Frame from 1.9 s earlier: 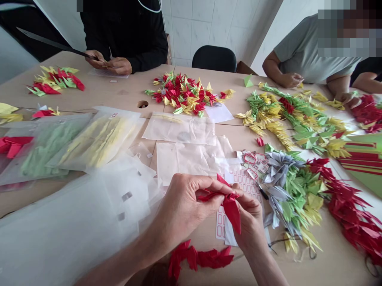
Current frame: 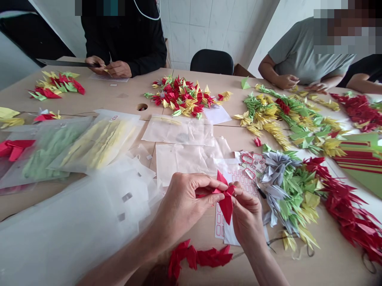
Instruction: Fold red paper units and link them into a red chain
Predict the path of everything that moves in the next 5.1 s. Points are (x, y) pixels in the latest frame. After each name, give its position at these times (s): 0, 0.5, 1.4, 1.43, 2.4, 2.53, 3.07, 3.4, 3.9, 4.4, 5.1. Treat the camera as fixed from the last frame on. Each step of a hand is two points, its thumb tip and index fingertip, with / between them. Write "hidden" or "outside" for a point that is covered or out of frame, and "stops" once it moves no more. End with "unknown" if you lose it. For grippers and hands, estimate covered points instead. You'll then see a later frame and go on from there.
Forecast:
string of red folded paper cranes: (222, 195) (225, 197) (218, 198) (218, 198) (208, 202) (208, 202) (205, 199) (205, 197) (209, 194) (209, 195) (206, 193)
left hand: (225, 196)/(233, 187) (230, 200)/(231, 199) (222, 200)/(234, 194) (222, 200)/(234, 195) (216, 205)/(226, 192) (210, 199)/(224, 191) (196, 189)/(217, 185) (204, 184)/(216, 174) (222, 195)/(226, 176) (219, 196)/(223, 179) (219, 183)/(216, 178)
right hand: (227, 197)/(230, 192) (230, 197)/(231, 195) (225, 198)/(226, 193) (225, 198)/(226, 194) (232, 187)/(228, 188) (221, 193)/(216, 190) (221, 195)/(217, 196) (220, 197)/(214, 197) (223, 188)/(222, 181) (222, 194)/(221, 196) (232, 196)/(223, 185)

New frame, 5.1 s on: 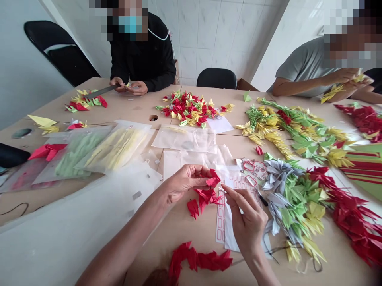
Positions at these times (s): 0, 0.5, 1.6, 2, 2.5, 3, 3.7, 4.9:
string of red folded paper cranes: (207, 192) (206, 193) (214, 197) (218, 196) (218, 198) (219, 198) (219, 197) (219, 194)
left hand: (218, 182)/(215, 179) (218, 183)/(215, 182) (221, 193)/(222, 187) (223, 195)/(227, 192) (227, 195)/(228, 194) (228, 196)/(228, 195) (228, 196)/(227, 194) (220, 192)/(226, 190)
right hand: (231, 197)/(222, 186) (229, 199)/(224, 195) (224, 194)/(223, 193) (226, 197)/(225, 193) (228, 198)/(227, 194) (227, 197)/(227, 194) (228, 198)/(229, 196) (228, 195)/(227, 191)

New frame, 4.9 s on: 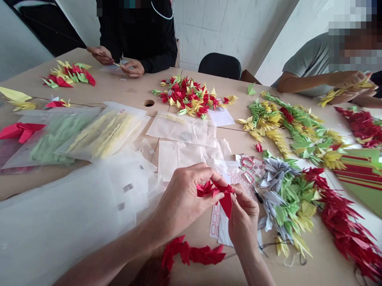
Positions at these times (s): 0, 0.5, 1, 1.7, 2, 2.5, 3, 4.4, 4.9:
string of red folded paper cranes: (219, 193) (217, 194) (216, 194) (214, 195) (214, 193) (214, 193) (213, 194) (209, 190) (221, 194)
left hand: (222, 192)/(229, 190) (217, 194)/(230, 194) (217, 196)/(232, 191) (218, 197)/(233, 184) (218, 196)/(232, 181) (219, 197)/(232, 180) (218, 197)/(233, 182) (223, 181)/(220, 176) (224, 195)/(237, 189)
right hand: (227, 193)/(227, 189) (233, 194)/(232, 196) (232, 194)/(231, 196) (231, 195)/(225, 194) (230, 195)/(226, 196) (229, 197)/(230, 191) (228, 196)/(224, 196) (225, 195)/(223, 190) (229, 195)/(229, 191)

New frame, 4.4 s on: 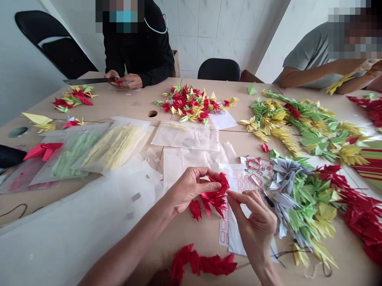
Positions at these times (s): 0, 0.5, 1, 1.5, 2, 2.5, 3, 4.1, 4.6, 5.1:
string of red folded paper cranes: (213, 196) (225, 200) (226, 201) (226, 202) (226, 207) (228, 204) (231, 200) (231, 201) (231, 198) (235, 199)
left hand: (225, 187)/(223, 181) (228, 201)/(240, 194) (229, 201)/(239, 195) (238, 202)/(238, 198) (232, 207)/(241, 205) (233, 205)/(239, 201) (229, 203)/(234, 200) (228, 198)/(228, 203) (232, 197)/(231, 197) (232, 197)/(235, 199)
right hand: (230, 200)/(228, 195) (234, 200)/(234, 196) (236, 202)/(237, 200) (234, 204)/(235, 201) (234, 206)/(236, 203) (233, 204)/(237, 202) (229, 200)/(230, 199) (227, 209)/(227, 197) (232, 202)/(228, 196) (237, 204)/(239, 196)

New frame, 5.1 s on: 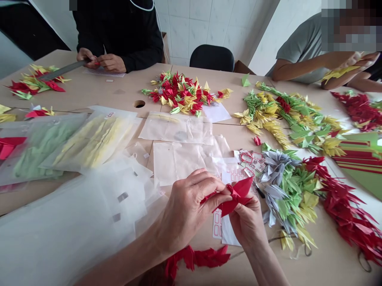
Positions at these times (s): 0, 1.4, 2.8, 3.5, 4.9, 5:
left hand: (229, 195)/(231, 197) (230, 197)/(233, 186) (226, 196)/(230, 202) stops
right hand: (233, 201)/(235, 192) (233, 200)/(236, 200) (234, 197)/(237, 194) (236, 196)/(239, 193) stops

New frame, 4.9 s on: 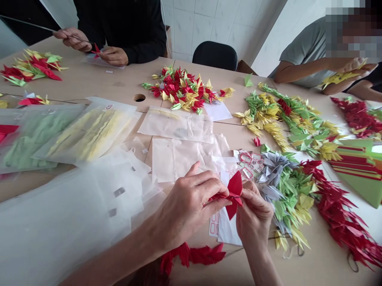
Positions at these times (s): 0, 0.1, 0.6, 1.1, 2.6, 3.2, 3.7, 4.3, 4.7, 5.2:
string of red folded paper cranes: (231, 196) (231, 195) (232, 196) (232, 196) (233, 196) (232, 200) (230, 201) (231, 203) (215, 194) (207, 201)
left hand: (231, 200)/(228, 201) (226, 197)/(227, 199) (227, 199)/(225, 200) (227, 197)/(226, 200) (228, 197)/(225, 202) (228, 199)/(227, 205) (230, 199)/(226, 202) (231, 201)/(232, 207) (220, 182)/(221, 189) (209, 176)/(211, 183)
right hand: (234, 196)/(238, 191) (234, 196)/(238, 191) (236, 197)/(239, 192) (237, 196)/(240, 194) (234, 197)/(236, 193) (237, 198)/(237, 199) (236, 198)/(233, 202) (235, 202)/(234, 199) (223, 194)/(221, 196) (232, 187)/(230, 188)

